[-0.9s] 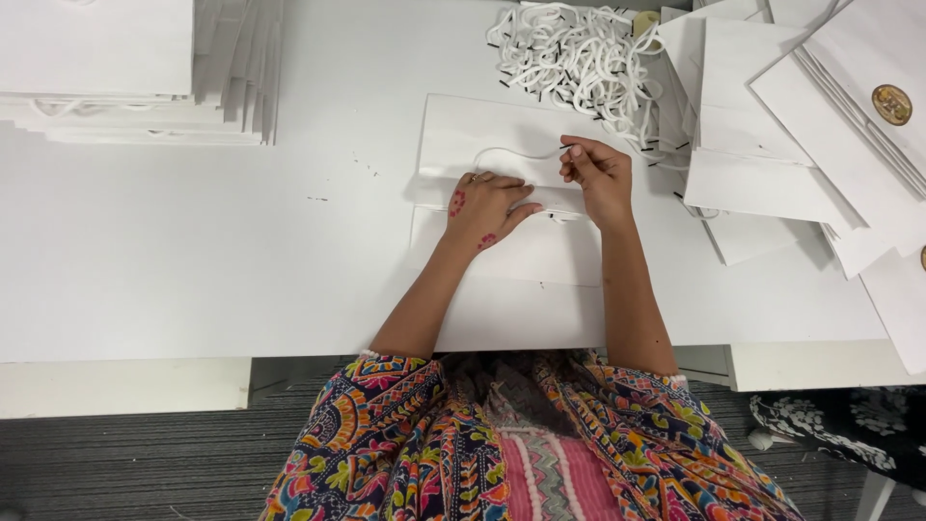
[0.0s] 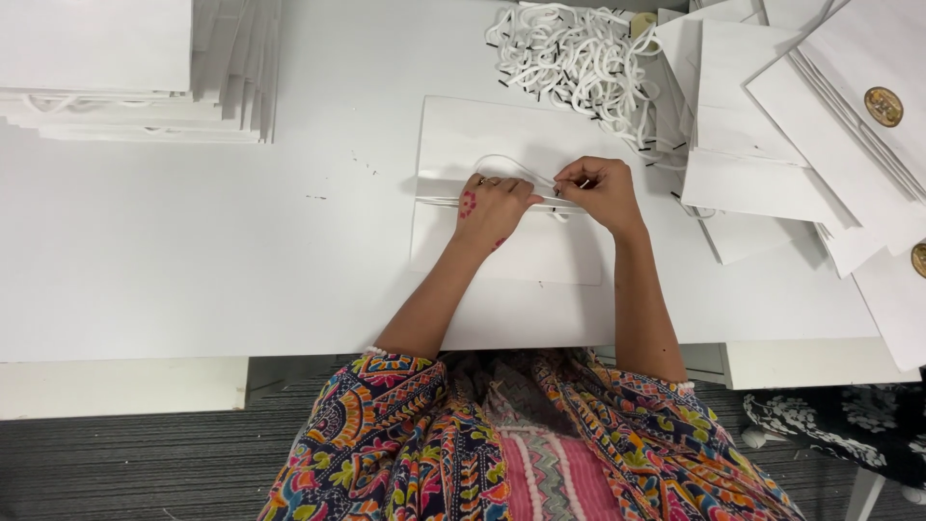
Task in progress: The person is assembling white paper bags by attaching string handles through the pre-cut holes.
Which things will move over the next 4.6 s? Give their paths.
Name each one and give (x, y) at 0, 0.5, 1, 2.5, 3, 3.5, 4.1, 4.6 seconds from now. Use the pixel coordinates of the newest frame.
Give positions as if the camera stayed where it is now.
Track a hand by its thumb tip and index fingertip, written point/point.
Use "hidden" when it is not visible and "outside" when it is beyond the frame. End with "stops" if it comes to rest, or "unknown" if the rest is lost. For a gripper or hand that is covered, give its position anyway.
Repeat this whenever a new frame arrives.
left hand: (540, 198)/(520, 197) (541, 196)/(519, 198) (541, 193)/(518, 198) (538, 192)/(519, 191) (529, 195)/(543, 195) (528, 189)/(548, 188) (535, 191)/(544, 183) (536, 189)/(544, 174)

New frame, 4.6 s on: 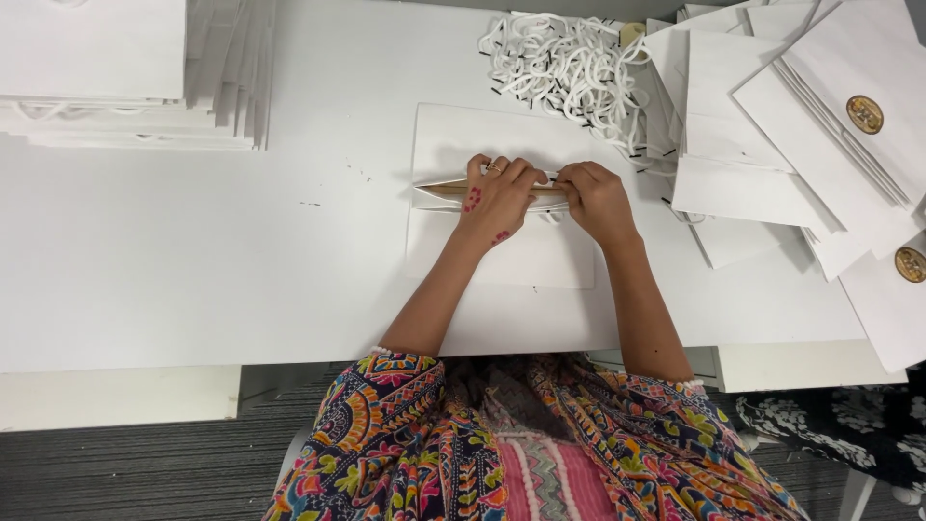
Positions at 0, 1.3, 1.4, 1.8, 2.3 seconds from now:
white string handle: (499, 158) (523, 146) (530, 148) (532, 145) (538, 154)
left hand: (533, 194)/(541, 180) (529, 199)/(535, 198) (526, 197)/(534, 197) (533, 205)/(520, 187) (478, 159)/(429, 130)
right hand: (566, 183)/(565, 181) (547, 155)/(545, 164) (556, 144)/(555, 156) (565, 136)/(559, 150) (555, 168)/(579, 143)

